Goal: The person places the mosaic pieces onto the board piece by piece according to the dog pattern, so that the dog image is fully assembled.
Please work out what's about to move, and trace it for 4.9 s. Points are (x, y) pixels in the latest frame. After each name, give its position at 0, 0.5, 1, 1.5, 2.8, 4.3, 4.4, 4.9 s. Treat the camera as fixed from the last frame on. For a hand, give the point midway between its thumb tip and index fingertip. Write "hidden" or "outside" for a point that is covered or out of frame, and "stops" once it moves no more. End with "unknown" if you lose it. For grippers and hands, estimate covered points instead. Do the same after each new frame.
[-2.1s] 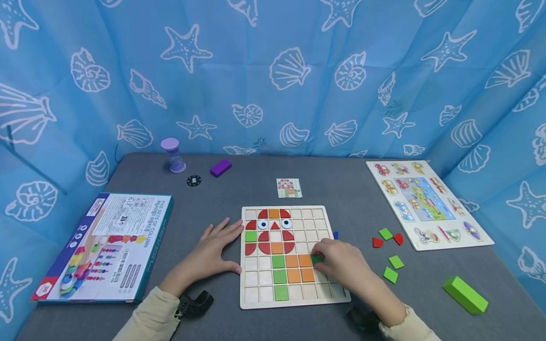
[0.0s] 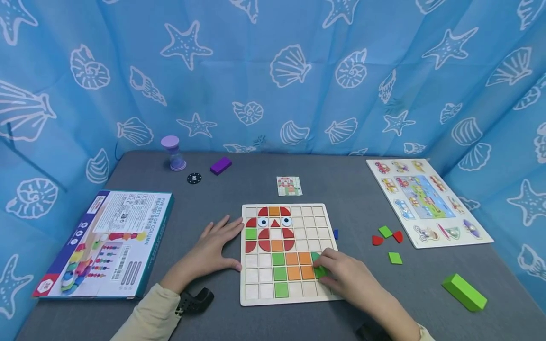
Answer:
green square tile: (395, 258) (394, 258) (393, 258) (339, 277) (323, 287) stops
red quarter-circle tile: (377, 241) (377, 241) (377, 241) (377, 241) (376, 241) (323, 224) (311, 220) (298, 219)
right hand: (320, 277) (357, 261) (399, 265) (345, 281) (379, 236) (323, 227) (312, 224) (297, 222)

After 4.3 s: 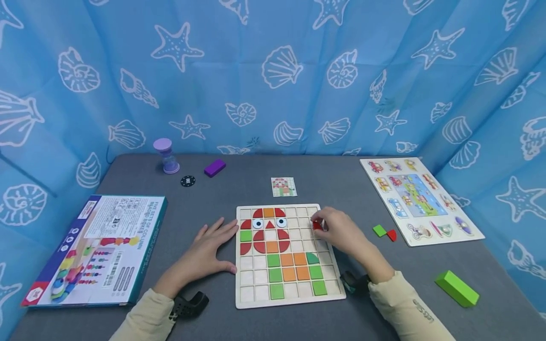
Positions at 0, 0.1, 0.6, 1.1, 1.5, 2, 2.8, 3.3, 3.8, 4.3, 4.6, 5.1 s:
red quarter-circle tile: (317, 224) (306, 221) (293, 220) stops
green square tile: (380, 230) (380, 230) (380, 230) (380, 230) (377, 228) (368, 226) (296, 233) stops
red quarter-circle tile: (392, 235) (392, 235) (392, 235) (392, 235) (392, 235) (392, 235) (392, 235) (392, 235) (392, 232) (384, 231) (371, 236) (368, 238)
right hand: (318, 227) (307, 225) (292, 223) (312, 219) (374, 227) (370, 228) (297, 236) (305, 232) (390, 234) (387, 237) (372, 238) (369, 238)

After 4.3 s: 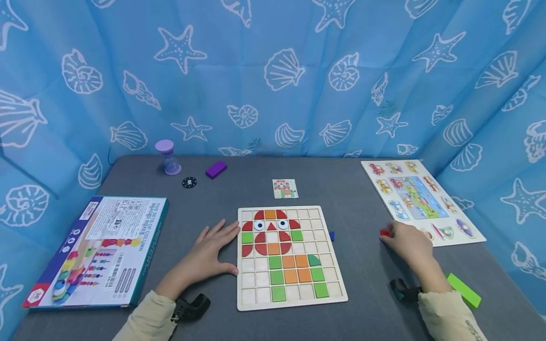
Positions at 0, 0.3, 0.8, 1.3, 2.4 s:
red quarter-circle tile: (386, 233) (373, 238) (369, 240) (321, 244) (299, 246)
right hand: (388, 239) (373, 240) (371, 240) (325, 246) (316, 235)

